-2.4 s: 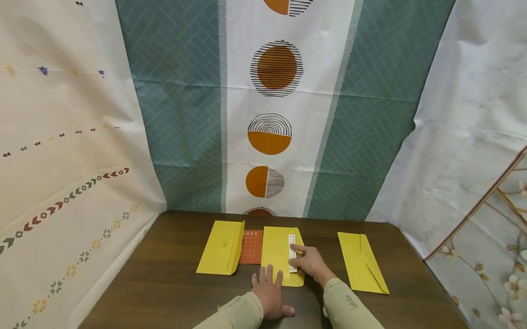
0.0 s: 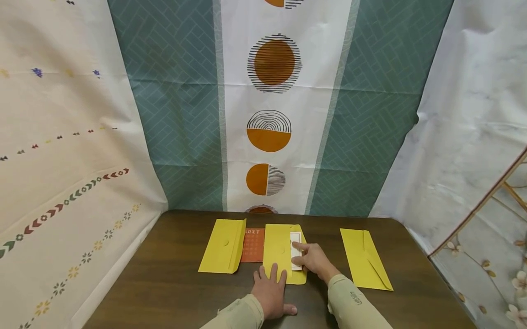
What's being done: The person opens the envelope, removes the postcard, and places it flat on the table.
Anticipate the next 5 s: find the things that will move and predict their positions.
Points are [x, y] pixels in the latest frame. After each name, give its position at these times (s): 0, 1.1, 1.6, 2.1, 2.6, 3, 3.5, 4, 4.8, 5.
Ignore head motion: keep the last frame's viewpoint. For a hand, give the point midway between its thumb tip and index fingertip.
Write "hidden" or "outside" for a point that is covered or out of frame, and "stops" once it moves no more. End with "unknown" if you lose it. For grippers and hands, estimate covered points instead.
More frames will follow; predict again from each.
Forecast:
white postcard with red pattern: [296, 250] [296, 250] [297, 249] [297, 248] [297, 249] [297, 249] [300, 248] [304, 248] [313, 247] [317, 247]
right hand: [290, 253] [292, 253] [292, 253] [295, 252] [294, 252] [294, 252] [300, 251] [305, 251] [315, 250] [319, 251]

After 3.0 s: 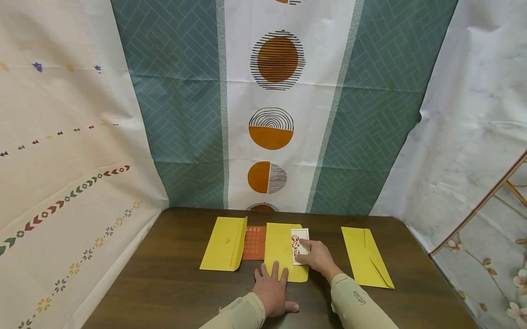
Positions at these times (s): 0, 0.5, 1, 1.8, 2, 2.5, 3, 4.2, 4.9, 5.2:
white postcard with red pattern: [299, 247] [302, 246] [306, 246] [315, 245] [318, 245] [324, 247] [314, 247] stops
right hand: [296, 250] [302, 249] [306, 249] [316, 249] [320, 249] [327, 251] [315, 251] [319, 249] [373, 255] [377, 258]

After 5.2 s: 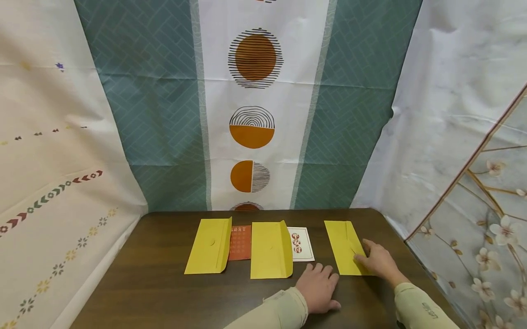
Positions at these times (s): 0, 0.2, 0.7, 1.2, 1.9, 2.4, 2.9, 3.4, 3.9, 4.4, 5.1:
yellow envelope: [347, 248] [346, 247] [328, 250] stops
right hand: [358, 249] [355, 251] [336, 255] [341, 252] [348, 251] [348, 253] stops

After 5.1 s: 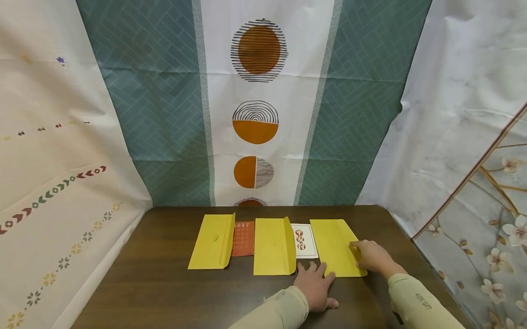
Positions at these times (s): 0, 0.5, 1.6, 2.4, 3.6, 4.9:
right hand: [353, 254] [344, 242] [347, 248] stops

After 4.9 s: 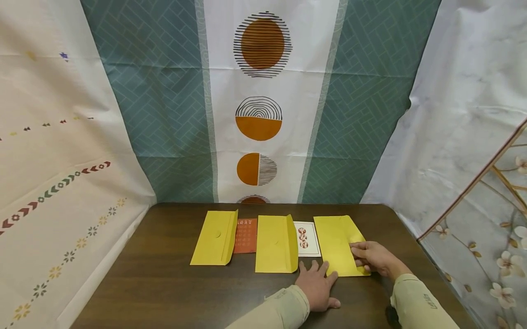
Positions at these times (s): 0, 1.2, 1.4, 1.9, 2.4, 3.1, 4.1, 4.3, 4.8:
left hand: [339, 291] [337, 260] [341, 259] [342, 259] [336, 283] [337, 289] [332, 297] stops

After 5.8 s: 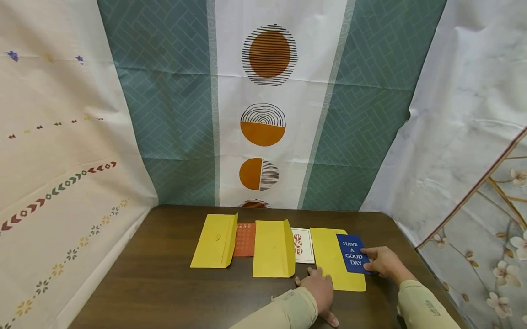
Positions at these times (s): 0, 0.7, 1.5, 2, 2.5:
blue "Have a good day" postcard: [353, 254] [368, 255] [375, 256] [375, 257] [365, 256]
right hand: [361, 259] [376, 261] [384, 263] [384, 263] [367, 261]

